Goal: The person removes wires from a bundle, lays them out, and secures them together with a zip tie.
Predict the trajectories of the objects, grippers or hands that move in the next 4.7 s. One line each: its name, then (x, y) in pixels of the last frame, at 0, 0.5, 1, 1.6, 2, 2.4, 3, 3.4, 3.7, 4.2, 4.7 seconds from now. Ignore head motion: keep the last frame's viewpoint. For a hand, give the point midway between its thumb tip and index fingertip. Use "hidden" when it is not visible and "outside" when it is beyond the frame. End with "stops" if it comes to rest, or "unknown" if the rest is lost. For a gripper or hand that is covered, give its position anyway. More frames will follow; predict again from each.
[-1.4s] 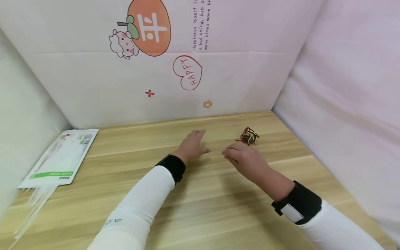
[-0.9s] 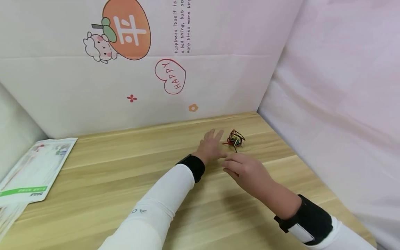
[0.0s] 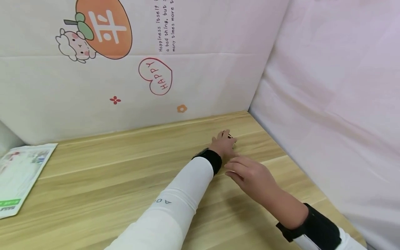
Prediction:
tangled bundle of colored wires: (229, 138) (227, 151) (216, 151) (184, 159) (161, 163) (146, 169) (133, 179) (130, 181) (126, 181) (116, 182) (115, 176)
black wire: hidden hidden hidden hidden (168, 153) (151, 158) (141, 160) (145, 155) (144, 156) (144, 156) (142, 151)
left hand: (242, 149) (230, 149) (217, 154) (195, 155) (171, 158) (155, 163) (143, 169) (140, 169) (140, 167) (126, 169) (120, 175)
right hand: (229, 172) (229, 171) (223, 171) (206, 164) (185, 155) (155, 158) (150, 153) (157, 151) (160, 155) (170, 151) (174, 137)

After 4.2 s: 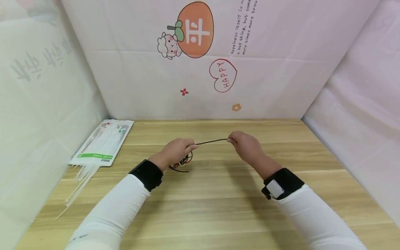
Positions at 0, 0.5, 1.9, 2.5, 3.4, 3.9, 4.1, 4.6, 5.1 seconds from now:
tangled bundle of colored wires: (184, 160) (181, 155) (180, 156) (179, 151) (173, 153) (168, 161) (166, 163) (164, 161) (164, 157)
black wire: (211, 142) (210, 137) (218, 137) (222, 135) (220, 135) (217, 136) (218, 137) (218, 137) (220, 134)
left hand: (197, 150) (189, 154) (188, 154) (188, 153) (183, 156) (175, 153) stops
right hand: (233, 141) (239, 130) (258, 127) (265, 124) (266, 123) (265, 124) (266, 124) (269, 124) (274, 123)

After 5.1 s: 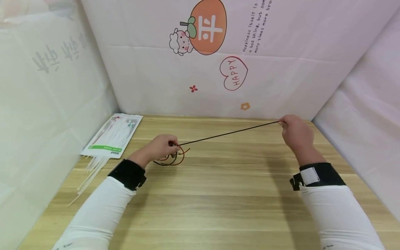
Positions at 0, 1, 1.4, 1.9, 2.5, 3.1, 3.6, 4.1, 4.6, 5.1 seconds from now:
black wire: (229, 133) (233, 133) (235, 134) (233, 135) (235, 137) (236, 137) (236, 137) (237, 135) (237, 133) (240, 136)
right hand: (284, 123) (288, 126) (290, 127) (289, 127) (292, 129) (295, 128) (294, 125) (297, 121) (297, 123) (300, 127)

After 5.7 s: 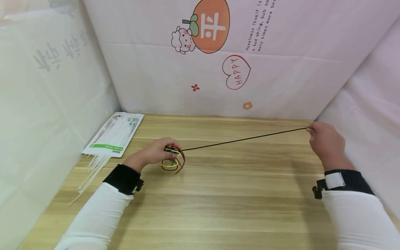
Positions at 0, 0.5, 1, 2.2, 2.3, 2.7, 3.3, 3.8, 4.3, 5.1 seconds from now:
tangled bundle of colored wires: (173, 156) (168, 157) (167, 156) (170, 155) (169, 157) (160, 163) (160, 162) (159, 158) (154, 154) (147, 154)
left hand: (183, 153) (179, 153) (178, 151) (179, 157) (178, 155) (170, 156) (171, 158) (168, 157) (164, 148) (159, 148)
right hand: (312, 129) (317, 130) (322, 132) (321, 126) (321, 125) (316, 123) (315, 127) (317, 127) (321, 126) (329, 129)

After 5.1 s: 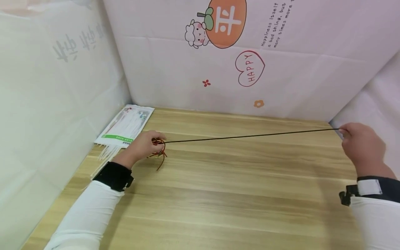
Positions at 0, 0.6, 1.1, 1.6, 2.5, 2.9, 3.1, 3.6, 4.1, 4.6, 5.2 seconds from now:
tangled bundle of colored wires: (158, 148) (162, 150) (165, 152) (136, 161) (159, 140) stops
black wire: (251, 136) (244, 134) (245, 134) (275, 161) (278, 158) (284, 158) (284, 158) (275, 134) (252, 133) (244, 136) (239, 139)
left hand: (169, 143) (160, 147) (164, 144) (141, 149) (175, 133) (219, 130) (220, 135) (198, 130) (175, 130) (167, 133) (168, 136)
right hand: (347, 131) (330, 127) (331, 129) (359, 138) (357, 138) (361, 140) (363, 140) (358, 143) (333, 142) (323, 143) (312, 147)

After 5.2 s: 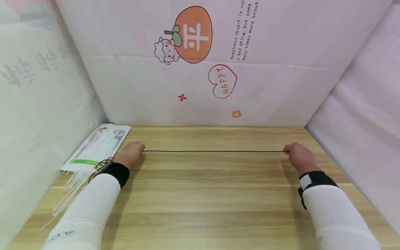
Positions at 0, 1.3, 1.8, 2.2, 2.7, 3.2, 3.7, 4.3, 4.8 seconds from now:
tangled bundle of colored wires: (102, 167) (102, 167) (97, 170) (100, 167) (143, 171) (174, 169) (180, 185) (148, 209) (143, 209)
black wire: (214, 151) (203, 152) stops
left hand: (144, 153) (134, 143) (118, 166) (129, 156) (173, 157) (197, 158) (196, 178) (188, 176) (181, 178)
right hand: (288, 153) (281, 146) (253, 155) (239, 151) (208, 158) (202, 166) (202, 169) (208, 166) (223, 160)

